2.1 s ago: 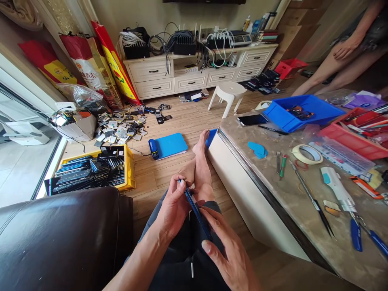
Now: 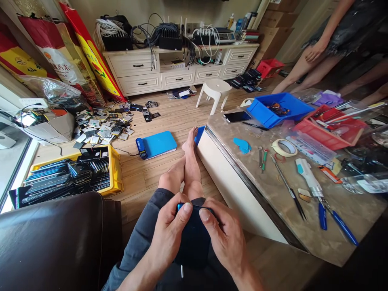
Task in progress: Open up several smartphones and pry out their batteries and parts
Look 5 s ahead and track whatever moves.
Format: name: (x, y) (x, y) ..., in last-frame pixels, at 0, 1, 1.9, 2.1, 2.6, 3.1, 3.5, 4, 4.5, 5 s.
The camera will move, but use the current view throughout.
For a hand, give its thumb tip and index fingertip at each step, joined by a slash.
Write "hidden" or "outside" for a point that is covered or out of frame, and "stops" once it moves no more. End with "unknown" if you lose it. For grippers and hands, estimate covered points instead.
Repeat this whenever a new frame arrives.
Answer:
blue smartphone: (194, 234) (198, 228) (200, 231) (199, 229) (199, 227) (199, 231) (196, 233) (195, 233) (194, 234) (193, 235)
left hand: (190, 201)/(187, 218) (189, 226)/(196, 223) (201, 240)/(212, 208) (199, 239)/(209, 205) (194, 236)/(204, 204) (195, 237)/(204, 208) (197, 234)/(202, 208) (193, 233)/(199, 208) (193, 237)/(198, 209) (198, 241)/(197, 211)
right hand: (200, 207)/(204, 226) (197, 237)/(197, 226) (208, 231)/(212, 225) (205, 228)/(213, 226) (205, 227)/(213, 225) (209, 232)/(215, 231) (203, 233)/(214, 237) (202, 238)/(199, 227) (209, 234)/(208, 240) (206, 236)/(199, 236)

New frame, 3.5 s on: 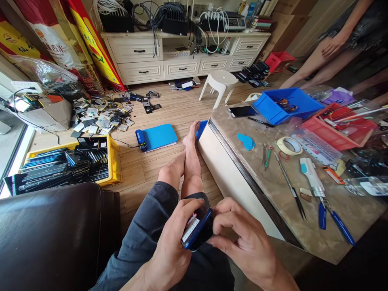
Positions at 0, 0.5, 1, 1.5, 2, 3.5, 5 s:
blue smartphone: (198, 230) (197, 229) (196, 231) (194, 231) (193, 226) (194, 233) (182, 224)
left hand: (197, 230)/(204, 204) (193, 229)/(202, 204) (194, 233)/(202, 206) (198, 237)/(200, 207) (207, 235)/(197, 201) (198, 213)/(201, 223) (179, 199)/(182, 199)
right hand: (206, 231)/(217, 235) (205, 236)/(202, 225) (211, 232)/(211, 239) (208, 234)/(202, 234) (206, 219)/(206, 215) (204, 209)/(208, 213) (189, 243)/(191, 212)

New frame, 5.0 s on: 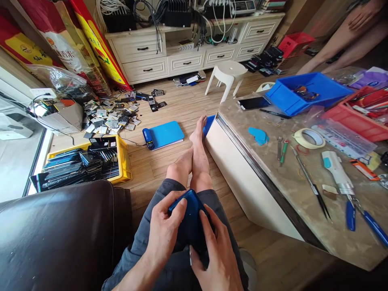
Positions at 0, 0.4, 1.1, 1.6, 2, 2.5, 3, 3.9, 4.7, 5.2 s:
blue smartphone: (192, 221) (201, 228) (211, 259) (222, 253) (213, 250) (215, 239) (223, 216) (205, 194) (196, 215) (207, 217)
left hand: (188, 197)/(191, 196) (188, 198)/(183, 218) (211, 216)/(197, 234) (208, 200)/(203, 224) (207, 190)/(196, 211) (210, 184)/(203, 204) (223, 214)/(211, 233) (204, 208)/(198, 215) (192, 183)/(189, 191) (207, 194)/(203, 204)
right hand: (200, 241)/(201, 210) (213, 245)/(205, 222) (213, 214)/(220, 239) (229, 201)/(235, 226) (222, 196)/(224, 218) (221, 191)/(209, 197) (235, 179)/(225, 186) (202, 213)/(209, 239) (199, 235)/(199, 231) (221, 196)/(217, 209)

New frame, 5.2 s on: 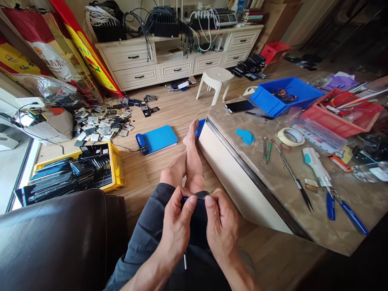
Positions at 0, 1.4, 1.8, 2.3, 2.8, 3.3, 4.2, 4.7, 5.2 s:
blue smartphone: (196, 217) (206, 218) (216, 229) (221, 231) (219, 225) (216, 241) (222, 258) (226, 266) (239, 284)
left hand: (195, 194)/(192, 205) (212, 220)/(213, 218) (225, 235)/(224, 226) (222, 234)/(224, 231) (225, 230)/(230, 218) (224, 247)/(229, 236) (229, 265)/(235, 252) (233, 272)/(237, 260) outside/(249, 255)

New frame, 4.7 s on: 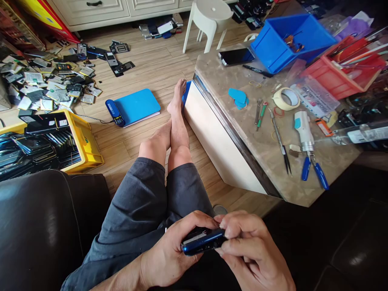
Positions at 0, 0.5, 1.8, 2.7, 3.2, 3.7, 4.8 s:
blue smartphone: (204, 242) (216, 257) (231, 284) (231, 285) (232, 283) (233, 285) (226, 264)
left hand: (212, 249)/(216, 233) outside/(229, 225) outside/(237, 259) outside/(239, 261) outside/(238, 254) outside/(238, 261) outside/(232, 239)
right hand: (226, 237)/(225, 252) (246, 250)/(245, 271) (251, 286)/outside outside (258, 290)/outside (250, 286)/outside (285, 259)/(278, 269)

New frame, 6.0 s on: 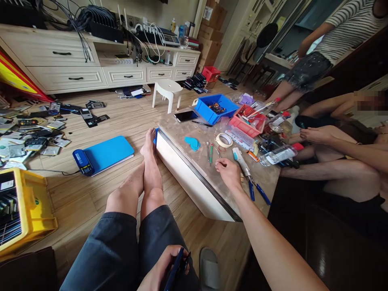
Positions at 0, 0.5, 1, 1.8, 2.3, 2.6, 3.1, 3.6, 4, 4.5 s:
blue smartphone: (176, 270) (179, 286) outside outside (163, 269) (154, 271) (155, 285) (158, 273) (151, 288) (155, 283)
left hand: (178, 209)/(181, 201) (179, 253)/(180, 239) outside/(194, 274) outside/(197, 280) outside/(181, 245) (165, 268)/(176, 244) (165, 252)/(172, 261) (156, 260)/(153, 275) (150, 234)/(145, 257) (155, 238)/(147, 262)
right hand: (216, 162)/(215, 163) (211, 164)/(209, 160) (199, 287)/(194, 290) (211, 238)/(214, 247) (203, 153)/(204, 145) (175, 218)/(168, 221) (162, 237)/(162, 249) (162, 258)/(157, 260) (159, 233)/(160, 253) (161, 234)/(162, 252)

